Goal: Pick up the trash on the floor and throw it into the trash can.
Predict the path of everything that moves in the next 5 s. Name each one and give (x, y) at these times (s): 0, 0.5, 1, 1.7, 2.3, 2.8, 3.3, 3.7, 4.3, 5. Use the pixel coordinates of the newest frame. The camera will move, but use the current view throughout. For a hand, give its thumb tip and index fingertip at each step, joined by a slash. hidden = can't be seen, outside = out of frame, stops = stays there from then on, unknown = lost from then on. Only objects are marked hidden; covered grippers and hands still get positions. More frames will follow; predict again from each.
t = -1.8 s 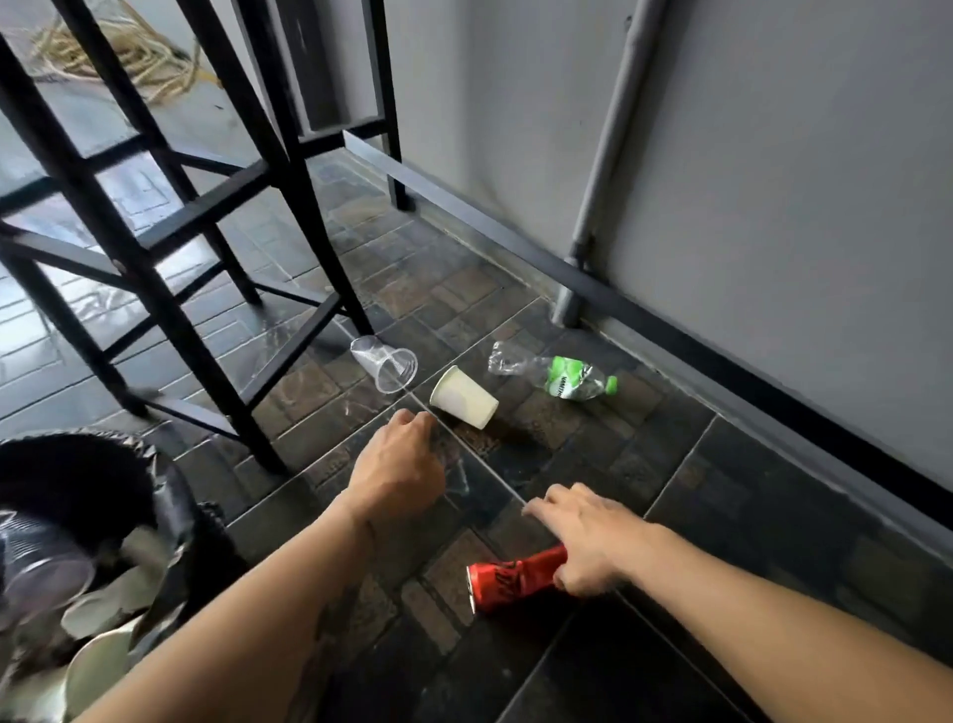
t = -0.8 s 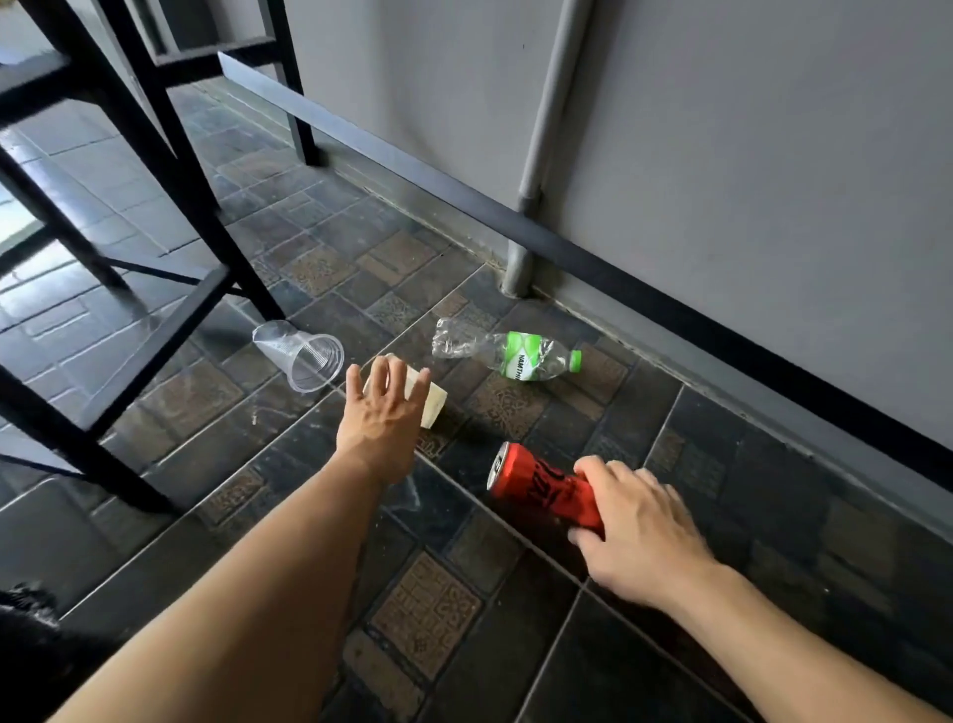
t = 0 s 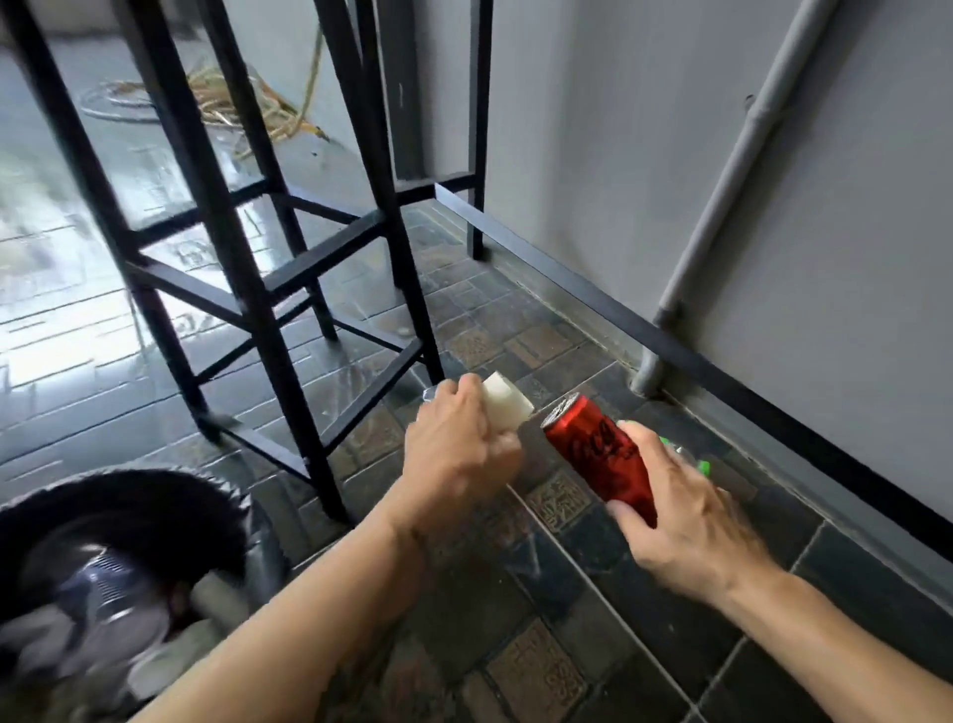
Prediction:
red Coca-Cola can: (603, 456) (197, 454) (162, 570) stops
white paper cup: (502, 402) (10, 513) (56, 699) stops
clear plastic cup: (429, 394) (429, 394) (429, 394) (429, 394) (429, 394) (455, 407) (503, 474) (447, 576) outside outside
crushed plastic bottle with green label: (685, 456) (685, 456) (685, 456) (685, 456) (685, 456) (614, 441) (647, 492) (600, 555) outside (55, 610)
left hand: (509, 429)/(485, 399) outside (5, 588)/(9, 520) (495, 415)/(488, 405) (499, 403)/(475, 379) (461, 425)/(459, 397) (494, 459)/(487, 445) (401, 549)/(418, 500) outside outside
right hand: (604, 500)/(616, 415) (126, 533)/(173, 408) (252, 609)/(280, 453) (761, 451)/(741, 387) (671, 477)/(673, 424) (635, 475)/(636, 425) (640, 533)/(654, 511) (595, 640)/(607, 581) outside outside/(71, 636)

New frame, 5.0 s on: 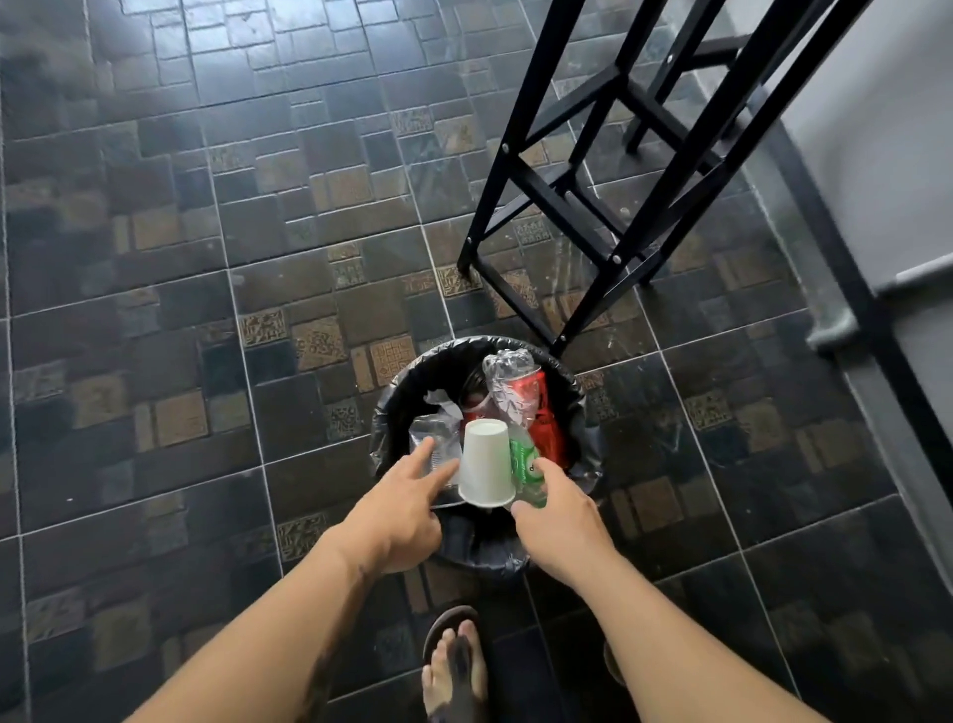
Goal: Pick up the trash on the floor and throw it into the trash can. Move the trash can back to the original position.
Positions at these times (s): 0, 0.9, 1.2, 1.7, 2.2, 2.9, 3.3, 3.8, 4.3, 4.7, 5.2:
red Coca-Cola can: (539, 419) (539, 419) (539, 419) (590, 460) outside hidden hidden hidden hidden hidden hidden
white paper cup: (485, 461) (485, 461) (485, 461) (514, 497) outside hidden hidden hidden hidden hidden hidden
clear plastic cup: (436, 453) (433, 447) (433, 447) (452, 508) hidden hidden hidden hidden hidden hidden hidden
crushed plastic bottle with green label: (517, 428) (520, 437) (520, 437) (566, 487) hidden hidden hidden hidden hidden hidden hidden
round trash can with black liner: (485, 455) (485, 455) (485, 453) (518, 510) outside hidden hidden hidden hidden hidden hidden
left hand: (426, 508)/(454, 450) (417, 459)/(392, 400) (416, 453)/(401, 404) (428, 515)/(399, 449) unknown
right hand: (521, 498)/(538, 449) (602, 461)/(617, 418) (587, 457)/(591, 411) (671, 495)/(654, 438) unknown

